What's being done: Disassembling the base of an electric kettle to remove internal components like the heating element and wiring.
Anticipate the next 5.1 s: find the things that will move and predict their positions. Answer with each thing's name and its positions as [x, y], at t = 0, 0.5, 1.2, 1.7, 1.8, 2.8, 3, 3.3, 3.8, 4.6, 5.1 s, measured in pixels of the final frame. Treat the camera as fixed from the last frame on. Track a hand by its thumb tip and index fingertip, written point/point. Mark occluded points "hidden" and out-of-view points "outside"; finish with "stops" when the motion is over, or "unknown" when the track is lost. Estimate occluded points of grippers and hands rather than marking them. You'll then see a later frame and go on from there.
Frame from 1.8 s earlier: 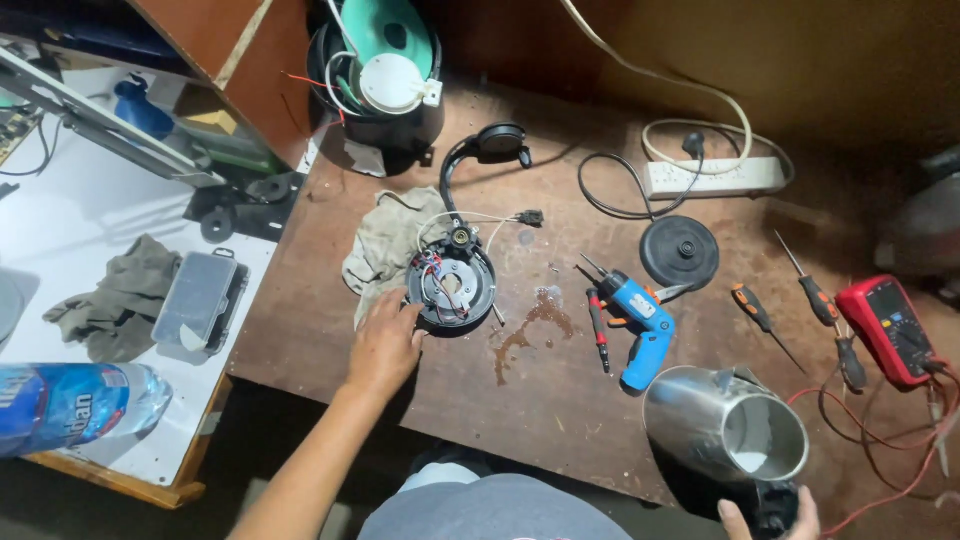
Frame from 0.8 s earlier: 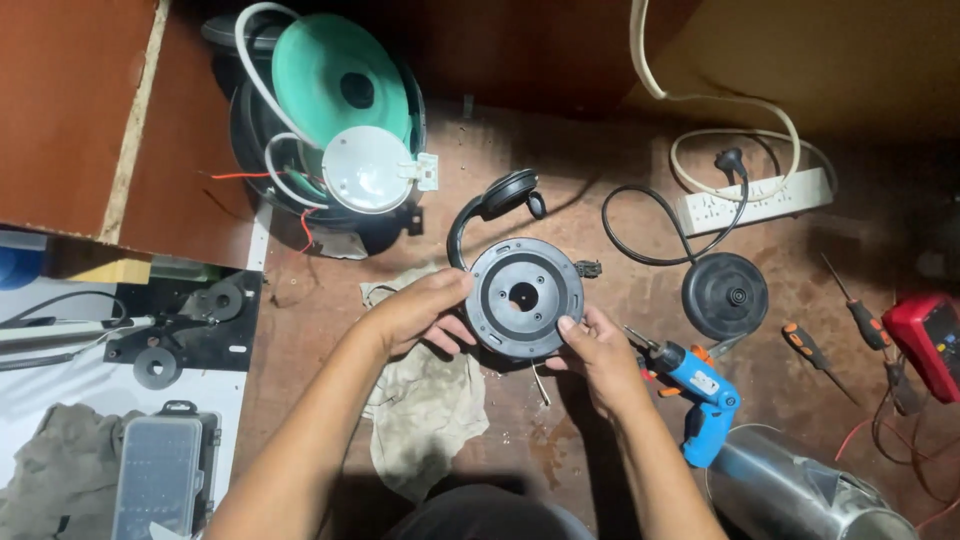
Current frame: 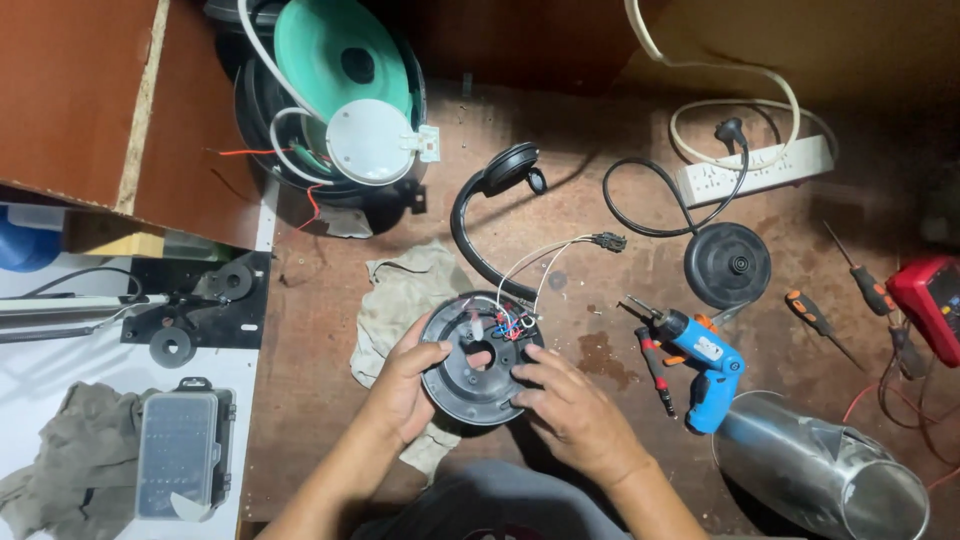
round black kettle base with wiring: [480, 359] [484, 386] [493, 402] [507, 418] [511, 423] [518, 401] [515, 398] [529, 395] [576, 425] [587, 434] [593, 436]
small black switch on white wires: [609, 241] [611, 247] [603, 248] [597, 249] [597, 251] [577, 264] [576, 266] [597, 257] [610, 231] stops
left hand: [452, 345]/[458, 306] [455, 365]/[459, 321] [449, 371]/[447, 331] [535, 405]/[522, 377] [539, 398]/[522, 381] [534, 409]/[525, 378] [510, 380]/[500, 343] [500, 382]/[482, 328] [529, 420]/[530, 382] [544, 436]/[533, 422] [548, 429]/[535, 444]
right hand: [528, 409]/[521, 399] [531, 382]/[530, 337] [554, 390]/[536, 360] [548, 401]/[534, 362] [548, 405]/[536, 363] [543, 427]/[550, 373] [561, 413]/[561, 366] [587, 393]/[577, 357] [617, 402]/[617, 372] [633, 442]/[639, 410] outside/[770, 539]

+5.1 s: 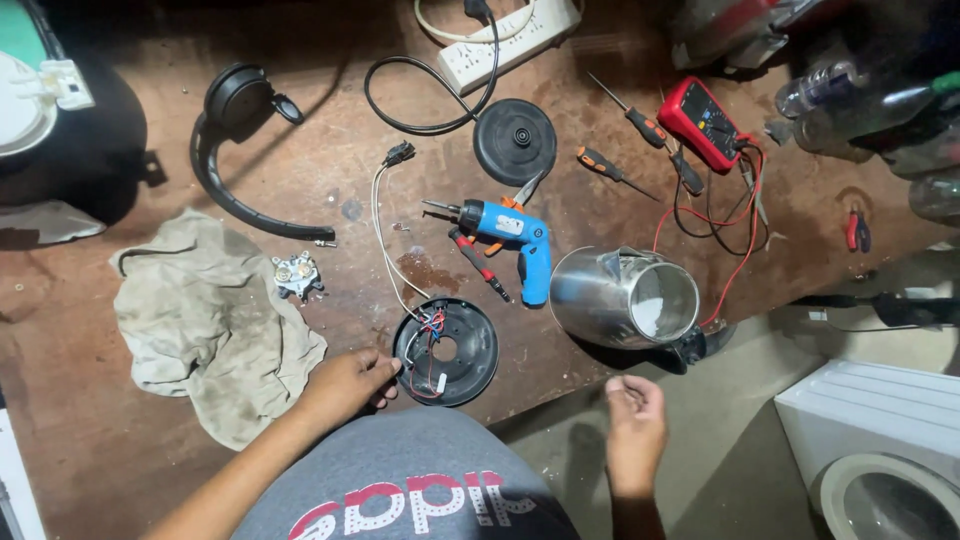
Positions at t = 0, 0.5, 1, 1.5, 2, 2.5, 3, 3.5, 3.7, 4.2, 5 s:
stainless steel kettle body: [626, 300] [624, 317] [464, 354] [468, 374] [473, 365] [471, 339] [476, 349] [465, 347] stops
left hand: [399, 362]/[394, 381] [407, 371]/[406, 375] [286, 424]/[262, 397] stops
right hand: [610, 383]/[622, 376] [642, 375]/[660, 361] [487, 411]/[516, 407] [493, 413]/[519, 417] [503, 402]/[522, 403] [513, 386]/[527, 384] [512, 393]/[526, 391] [504, 392]/[524, 384] [499, 394]/[520, 383] [500, 388]/[519, 377] [501, 391]/[517, 388]

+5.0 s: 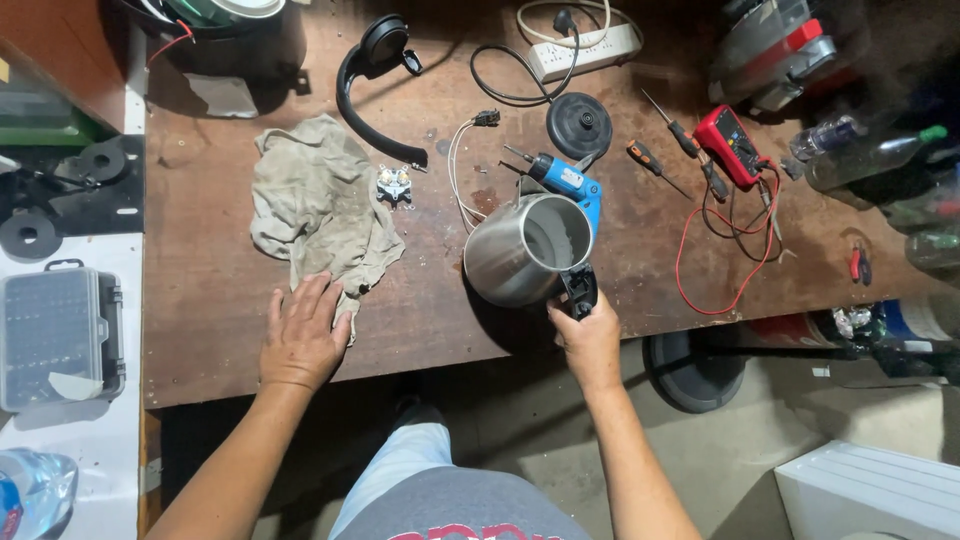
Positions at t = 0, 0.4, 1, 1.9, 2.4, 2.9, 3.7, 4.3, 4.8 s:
round black kettle base with wiring: hidden hidden [503, 268] [503, 268] [502, 272] [477, 258] [471, 249] [486, 250] [491, 248]
stainless steel kettle body: [528, 251] [529, 250] [642, 276] [684, 236] stops
small black switch on white wires: [486, 118] [486, 118] [486, 118] [486, 118] [486, 118] [475, 88] [471, 85] [468, 83] [468, 78]
left hand: [349, 315]/[338, 285] [345, 316]/[335, 285] [333, 319]/[326, 287] [437, 367]/[422, 356] [467, 263]/[457, 250] [443, 219]/[442, 212] [450, 184]/[455, 185] [467, 182]/[457, 181] [475, 190]/[466, 180]
right hand: [548, 306]/[562, 306] [546, 315]/[566, 310] [658, 350]/[678, 344] [682, 341]/[690, 347] [538, 256]/[537, 242] [499, 273]/[510, 248] [494, 226]/[480, 227] [489, 227]/[486, 244] [492, 217]/[497, 236]

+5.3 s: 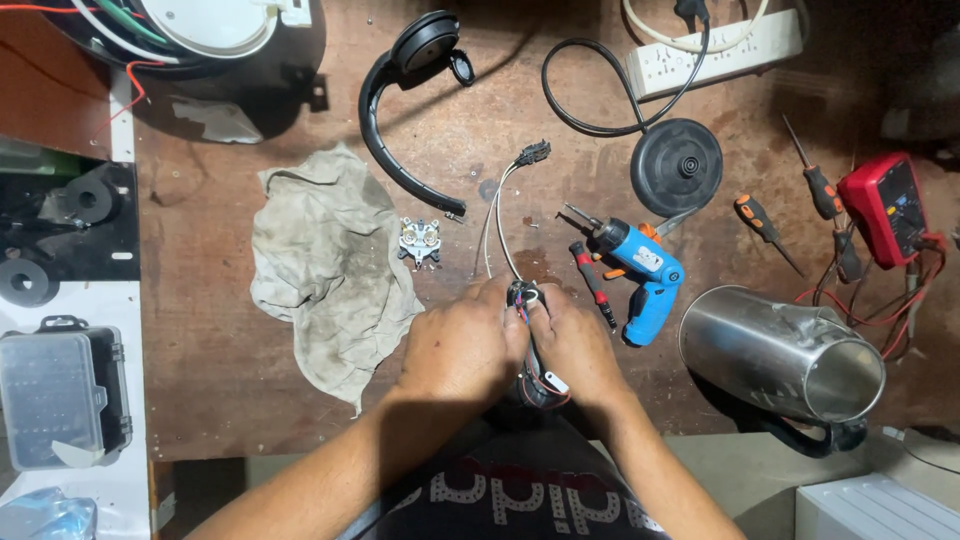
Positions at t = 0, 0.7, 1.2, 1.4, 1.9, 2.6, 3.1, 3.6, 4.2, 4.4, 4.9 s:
round black kettle base with wiring: [528, 357] [521, 351] [517, 350] [517, 346] [511, 344] [507, 345] [506, 341] [510, 340] [503, 332] [502, 334] [556, 346]
small black switch on white wires: [533, 153] [533, 153] [532, 150] [519, 157] [503, 166] [492, 194] [490, 192] [490, 192] [490, 192] [490, 192] [480, 205]
small green indicator cap: hidden [541, 283] [481, 225] stops
left hand: [516, 317]/[510, 275] [484, 309]/[492, 277] [477, 301]/[485, 275] [474, 303]/[478, 291] [497, 292]/[477, 306] [498, 284]/[481, 286] [490, 285]/[483, 281] [519, 311]/[503, 288] [487, 328]/[488, 305] [469, 335]/[477, 287] [443, 288]/[462, 263]
right hand: [532, 301]/[532, 308] [542, 278]/[529, 275] [538, 273]/[529, 250] [547, 280]/[534, 260] [543, 286]/[532, 270] [532, 283]/[521, 276] [535, 283]/[519, 274] [543, 286]/[523, 269] [554, 294]/[541, 267] [561, 298]/[548, 274] [627, 312]/[615, 283]

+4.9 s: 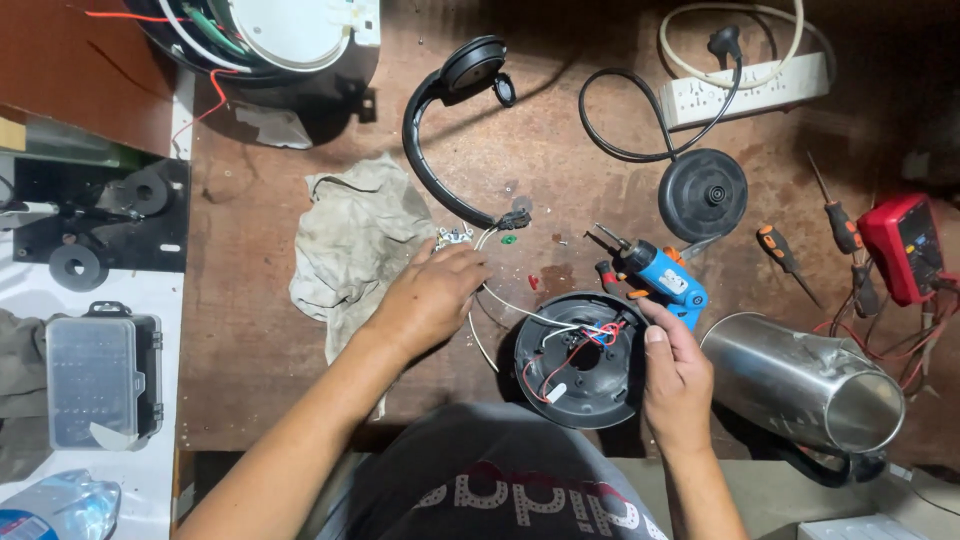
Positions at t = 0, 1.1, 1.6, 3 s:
round black kettle base with wiring: [582, 360] [588, 352] [580, 363] [590, 405]
small black switch on white wires: [514, 219] [405, 289] [381, 335] [472, 473]
left hand: [472, 297]/[492, 274] [396, 272]/[408, 263] [364, 316]/[377, 307] [479, 470]/[476, 439]
right hand: [655, 330]/[643, 301] [648, 335]/[638, 316] [623, 335]/[622, 312] [497, 464]/[494, 457]

